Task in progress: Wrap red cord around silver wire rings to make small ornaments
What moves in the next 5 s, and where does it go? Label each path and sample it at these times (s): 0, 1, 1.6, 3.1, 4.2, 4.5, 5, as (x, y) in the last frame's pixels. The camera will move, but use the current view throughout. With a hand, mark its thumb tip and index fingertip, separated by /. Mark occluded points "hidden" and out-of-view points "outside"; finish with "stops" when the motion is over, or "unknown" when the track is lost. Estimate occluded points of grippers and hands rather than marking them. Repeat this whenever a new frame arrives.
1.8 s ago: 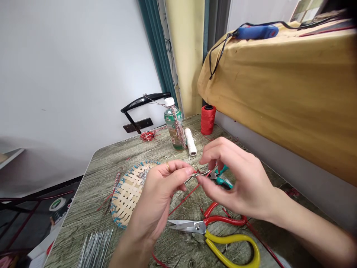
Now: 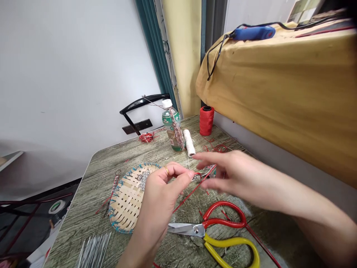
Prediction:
red cord: (201, 179) (200, 179) (198, 179) (194, 175) (197, 172) (196, 171) (200, 179)
small silver wire ring: (195, 175) (199, 178) (199, 180) (193, 172) (191, 169) (192, 172) (197, 179)
left hand: (192, 171)/(192, 181) (196, 182)/(200, 184) (188, 179)/(193, 177) (191, 169)/(195, 170) (186, 168)/(190, 170) (185, 175)/(195, 170) (190, 180)/(200, 176)
right hand: (204, 178)/(194, 159) (207, 172)/(201, 177) (199, 180)/(206, 190) (195, 177)/(195, 174) (193, 181)/(186, 162) (206, 174)/(201, 176) (209, 180)/(210, 188)

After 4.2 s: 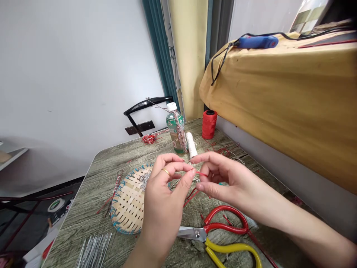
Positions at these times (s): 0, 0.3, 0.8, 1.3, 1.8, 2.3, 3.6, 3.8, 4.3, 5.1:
red cord: (201, 175) (200, 173) (205, 181) (213, 193) (220, 194) (194, 174) (207, 152) (197, 173) (199, 171) (195, 177)
small silver wire ring: (195, 171) (196, 174) (202, 181) (211, 193) (200, 180) (192, 171) (182, 165) (186, 169) (194, 171) (191, 176)
left hand: (190, 170)/(195, 173) (189, 177)/(200, 173) (195, 182)/(205, 179) (203, 191)/(214, 193) (197, 185)/(214, 183) (187, 173)/(194, 171) (180, 164)/(179, 164) (186, 166)/(185, 169) (192, 172)/(192, 170) (186, 179)/(192, 178)
right hand: (197, 184)/(190, 165) (210, 177)/(206, 178) (213, 183)/(215, 191) (211, 188)/(222, 198) (206, 184)/(214, 192) (199, 175)/(200, 177) (232, 141)/(236, 146) (224, 148)/(220, 136) (208, 173)/(204, 172) (211, 184)/(204, 182)

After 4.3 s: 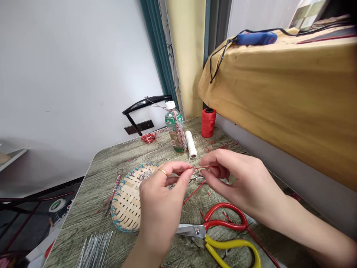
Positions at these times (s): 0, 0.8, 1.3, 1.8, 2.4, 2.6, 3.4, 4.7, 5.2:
red cord: (198, 169) (194, 175) (204, 181) (207, 181) (194, 159) (192, 180) (197, 178) (202, 170) (199, 171)
small silver wire ring: (193, 169) (190, 173) (200, 181) (195, 173) (190, 165) (193, 165) (194, 166) (193, 168) (196, 171)
left hand: (191, 170)/(192, 168) (185, 177)/(191, 176) (194, 181)/(202, 183) (194, 180)/(203, 176) (184, 167)/(190, 167) (187, 166)/(192, 169) (192, 165)/(196, 168) (191, 167)/(194, 172) (191, 175)/(197, 170)
right hand: (208, 170)/(203, 170) (211, 181)/(203, 180) (208, 180)/(210, 190) (199, 175)/(209, 186) (198, 157)/(197, 161) (195, 172)/(199, 177) (200, 165)/(203, 165) (199, 176)/(195, 169) (208, 174)/(204, 175)

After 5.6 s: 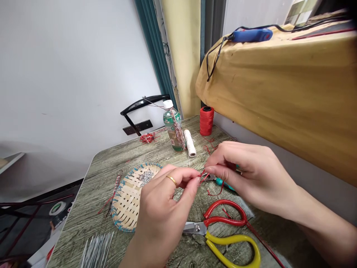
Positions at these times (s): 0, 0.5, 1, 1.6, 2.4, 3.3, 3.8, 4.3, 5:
red cord: (203, 176) (209, 174) (210, 182) (207, 179) (199, 179) (199, 178) (198, 172) (205, 164) (229, 141)
small silver wire ring: (200, 176) (203, 183) (199, 180) (203, 181) hidden (195, 172) (198, 171) (186, 164) (190, 168)
left hand: (194, 179)/(201, 179) (191, 183)/(203, 181) (190, 187)/(201, 182) (196, 187)/(205, 171) (191, 181)/(200, 160) (194, 169)/(197, 176) (199, 174)/(200, 176) (183, 169)/(189, 168) (183, 176)/(197, 169)
right hand: (209, 167)/(213, 175) (208, 163)/(220, 180) (209, 189)/(207, 180) (218, 178)/(223, 186) (197, 177)/(209, 189) (198, 170)/(201, 176) (199, 174)/(200, 179) (218, 166)/(231, 172) (266, 110)/(261, 122)

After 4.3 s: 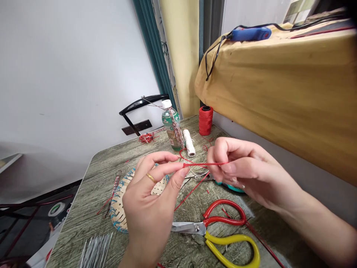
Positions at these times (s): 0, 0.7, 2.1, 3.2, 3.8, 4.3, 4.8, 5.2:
red cord: (204, 164) (227, 140) (205, 180) (195, 183) (195, 174) (197, 172) (195, 172) (204, 166)
small silver wire ring: (185, 165) (188, 168) (203, 180) (191, 168) (194, 169) (197, 171) (192, 172) (187, 169)
left hand: (181, 170)/(187, 169) (181, 177)/(195, 169) (195, 182)/(203, 180) (186, 168)/(191, 170) (194, 170)/(196, 175) (192, 176)/(198, 179) (190, 173)/(193, 178) (184, 174)/(191, 161)
right hand: (217, 166)/(230, 172) (265, 109)/(259, 121) (202, 170)/(210, 179) (195, 171)/(197, 175) (195, 174)/(196, 177) (199, 175)/(199, 178) (202, 177)/(205, 185) (222, 163)/(231, 172)

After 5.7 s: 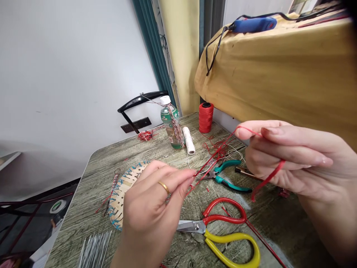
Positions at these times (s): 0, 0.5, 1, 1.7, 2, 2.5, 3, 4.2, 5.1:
red cord: (220, 148) (203, 156) (196, 169) (193, 184) (196, 178) (196, 170) (201, 169) (197, 180) (190, 173)
small silver wire ring: (195, 176) (191, 182) (190, 183) (190, 170) (191, 171) (190, 169) (189, 169) hidden (190, 165)
left hand: (188, 181)/(202, 175) (185, 182)/(195, 181) (181, 184)/(193, 179) (183, 171)/(190, 173) (192, 172)/(189, 175) (192, 171)/(192, 173) (181, 172)/(190, 167) (192, 179)/(206, 172) (184, 164)/(188, 167)
right hand: (257, 133)/(236, 137) (214, 132)/(213, 143) (197, 159)/(203, 168) (194, 175)/(195, 176) (196, 170)/(195, 170) (203, 174)/(210, 180) (206, 171)/(206, 162) (193, 184)/(203, 190) (192, 167)/(191, 174)

